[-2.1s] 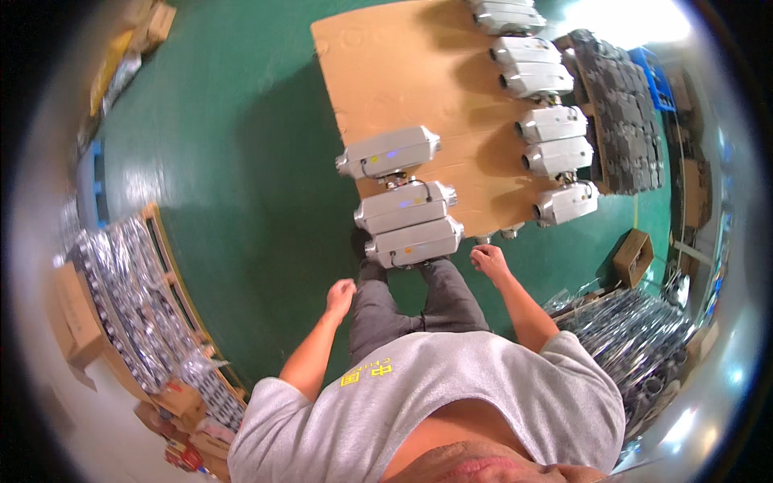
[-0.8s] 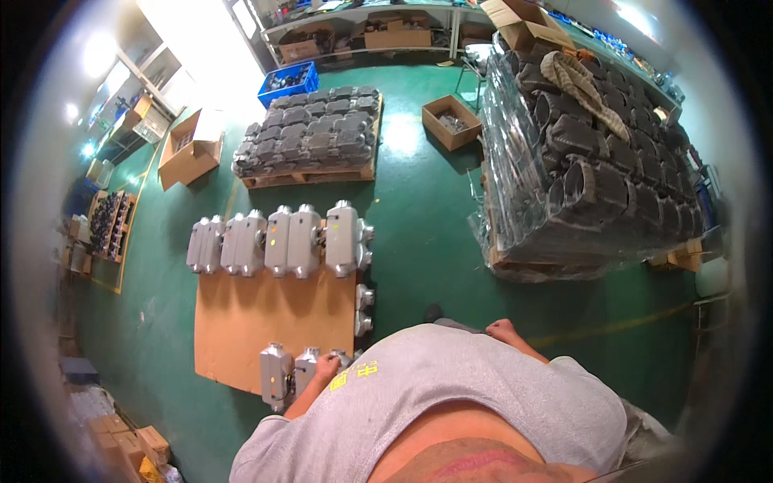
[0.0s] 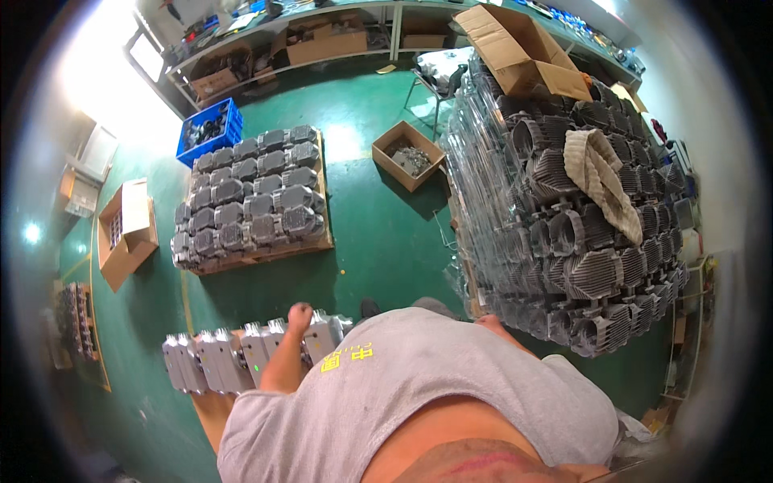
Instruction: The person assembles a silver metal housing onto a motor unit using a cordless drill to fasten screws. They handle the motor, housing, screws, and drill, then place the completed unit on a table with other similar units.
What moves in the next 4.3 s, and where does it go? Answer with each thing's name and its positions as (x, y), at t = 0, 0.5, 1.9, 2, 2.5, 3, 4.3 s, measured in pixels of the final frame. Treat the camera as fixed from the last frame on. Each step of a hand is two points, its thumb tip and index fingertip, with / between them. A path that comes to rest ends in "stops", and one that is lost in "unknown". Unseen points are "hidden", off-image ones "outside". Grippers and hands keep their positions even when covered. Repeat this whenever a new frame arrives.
silver housing half with oval opening: (437, 63) (437, 63) (437, 63) (437, 63) (447, 69) (446, 70) outside
clear plastic bag: (440, 62) (440, 62) (440, 62) (440, 62) (454, 68) (452, 69) outside
left hand: (309, 309)/(310, 310) (313, 195)/(314, 196) (290, 96)/(290, 99) (292, 86)/(291, 89) (310, 49)/(308, 53) (334, 29)/(333, 32) outside/(419, 1)
right hand: (474, 326)/(474, 329) (439, 241)/(441, 245) (424, 70)/(431, 74) (431, 65)/(440, 69) (441, 65)/(450, 70) (440, 66)/(445, 71) outside

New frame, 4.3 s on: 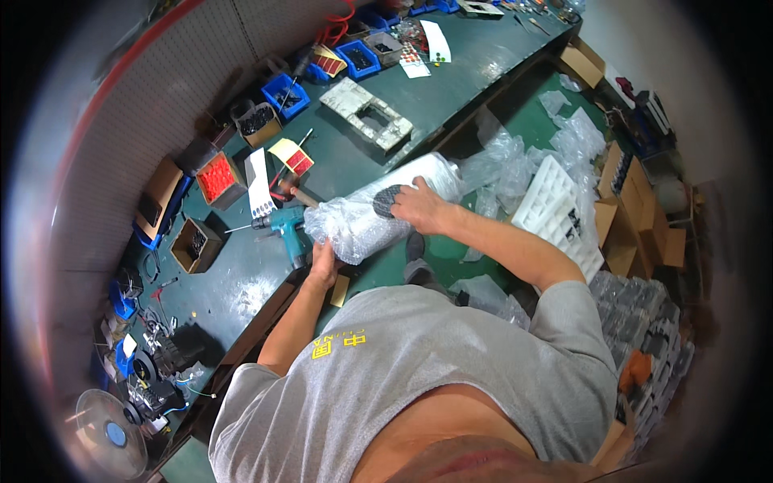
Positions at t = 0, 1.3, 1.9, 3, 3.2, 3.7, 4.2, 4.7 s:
silver housing half with oval opening: (386, 208) (359, 137) (380, 121) (385, 115) (376, 113) hidden hidden hidden
smooth silver housing cover: hidden hidden hidden hidden (348, 109) (355, 113) (364, 112) (365, 114)
clear plastic bag: (377, 211) (349, 151) (338, 14) (462, 70) (462, 70) (462, 70) hidden hidden
left hand: (332, 230)/(333, 226) (307, 180)/(312, 179) (395, 9)/(381, 2) (331, 137)/(347, 153) (307, 141)/(327, 149) (401, 143)/(350, 155) (413, 137)/(390, 148) (328, 236)/(300, 236)
right hand: (415, 218)/(404, 215) (381, 87)/(386, 99) (408, 87)/(408, 95) (416, 84)/(420, 96) (391, 68)/(391, 77) (329, 60)/(322, 64) (326, 61)/(317, 66) (414, 91)/(412, 93)

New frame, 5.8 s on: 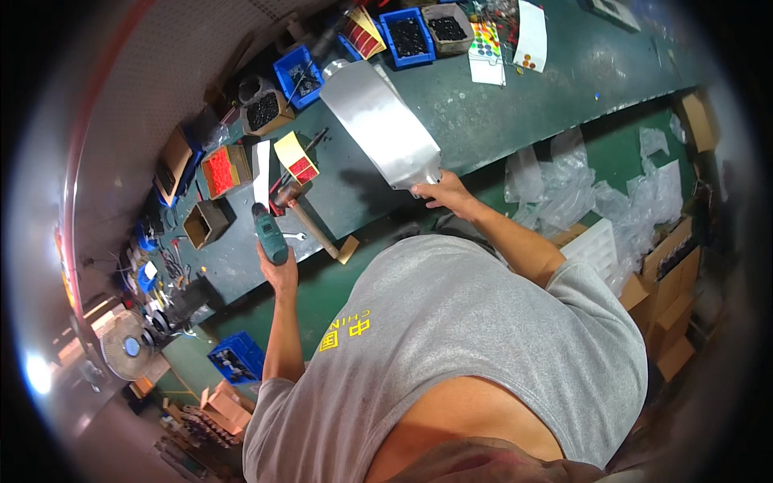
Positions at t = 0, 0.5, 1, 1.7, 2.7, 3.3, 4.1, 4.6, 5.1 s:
teal cordless drill: (271, 235) (389, 165) (443, 156) (450, 157) (440, 140) (270, 85) (238, 115) (248, 90) (279, 56)
left hand: (287, 247)/(267, 237) (371, 199)/(369, 172) (403, 180)/(403, 163) (398, 164)/(399, 144) (406, 180)/(406, 162) (286, 117)/(277, 116) (269, 131)/(265, 120) (271, 113)/(264, 102) (278, 86)/(284, 73)
right hand: (417, 189)/(420, 182) (414, 187)/(418, 181) (406, 190)/(423, 176) (404, 189)/(417, 178) (443, 164)/(442, 150) (460, 123)/(460, 124) (380, 73)/(378, 68) stops

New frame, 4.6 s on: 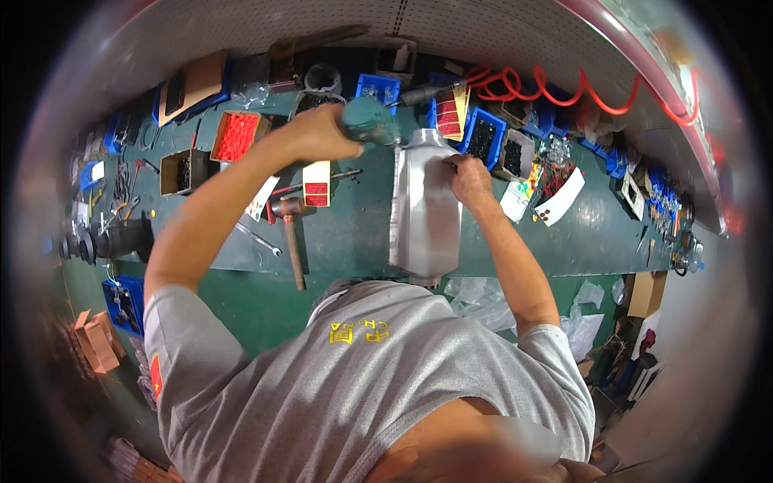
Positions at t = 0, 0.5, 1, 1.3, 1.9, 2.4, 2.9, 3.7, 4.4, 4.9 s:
smooth silver housing cover: (428, 208) (427, 210) (429, 210) (429, 212) (428, 211) (428, 211) (428, 211) (474, 219) (486, 232) (485, 232)
teal cordless drill: (367, 121) (426, 121) (403, 114) (378, 122) (319, 189) (351, 233) stops
left hand: (358, 151)/(350, 126) (387, 134)/(395, 121) (373, 141)/(380, 115) (361, 149)/(360, 116) (331, 206)/(334, 184) (332, 244)/(332, 221) (386, 131)/(379, 118) (468, 133)/(460, 122) (472, 220)/(471, 208) (313, 335)/(311, 331)
right hand: (449, 169)/(448, 162) (445, 165)/(445, 164) (447, 166)/(447, 162) (446, 166)/(446, 161) (471, 164)/(465, 157) (477, 220)/(482, 207) (430, 283)/(421, 286) (478, 279)/(461, 282) (497, 277)/(483, 276) (495, 271)/(483, 274)

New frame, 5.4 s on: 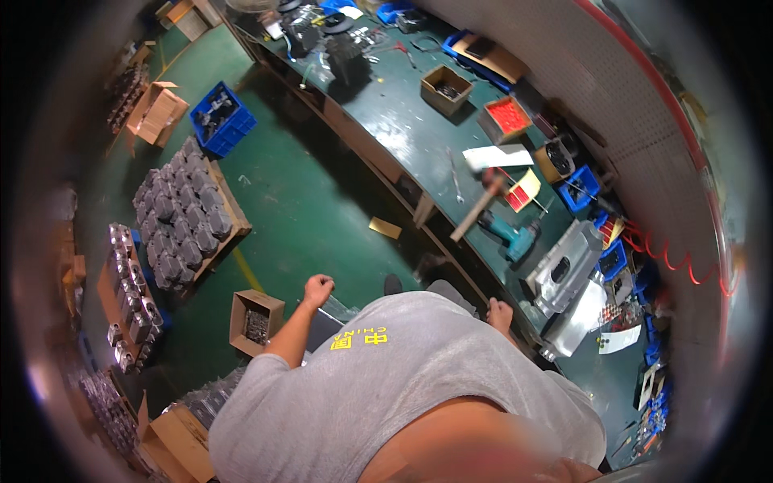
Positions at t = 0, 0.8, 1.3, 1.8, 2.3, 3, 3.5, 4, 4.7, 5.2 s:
finned motor unit with black fan: (345, 53) (345, 53) (354, 50) (337, 56) (332, 66) (394, 142) (466, 271) (554, 310) (582, 271) (582, 272)
left hand: (332, 282)/(332, 281) (315, 65)/(312, 54) (356, 21)/(357, 19) (320, 20)/(321, 24) (309, 36)/(310, 35) (382, 107)/(384, 109) (459, 209)/(472, 206) (536, 259)/(543, 261) (550, 260)/(554, 262) (550, 265)/(553, 265)
right hand: (492, 298)/(489, 309) (376, 118)/(374, 125) (361, 76)/(348, 87) (360, 74)/(340, 92) (350, 59)/(340, 61) (398, 127)/(424, 155) (477, 285)/(493, 305) (566, 314)/(583, 335) (586, 266)/(614, 274) (586, 270)/(614, 271)

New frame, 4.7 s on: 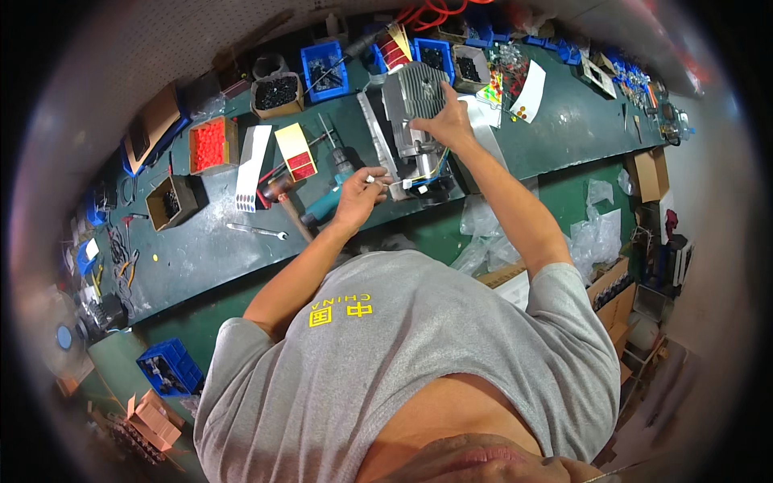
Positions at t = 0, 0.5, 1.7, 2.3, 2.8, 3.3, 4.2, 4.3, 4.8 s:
silver housing half with oval opening: (378, 135) (378, 135) (378, 135) (401, 147) stops
finned motor unit with black fan: (419, 127) (422, 130) (408, 136) stops
left hand: (380, 181)/(386, 172) (386, 183)/(389, 173) (377, 188)/(369, 178) (391, 191)/(390, 188) (394, 184)/(390, 190) (396, 181)/(392, 188) (373, 208)/(375, 204) (359, 215)/(364, 213) (312, 213)/(317, 211)
right hand: (415, 126)/(448, 85) (417, 133)/(444, 87) (458, 141)/(457, 144) (433, 169)/(436, 176) (430, 170)/(430, 175) (431, 171)/(432, 174) (450, 194)/(446, 201) (455, 205)/(452, 210) (473, 222)/(472, 224)

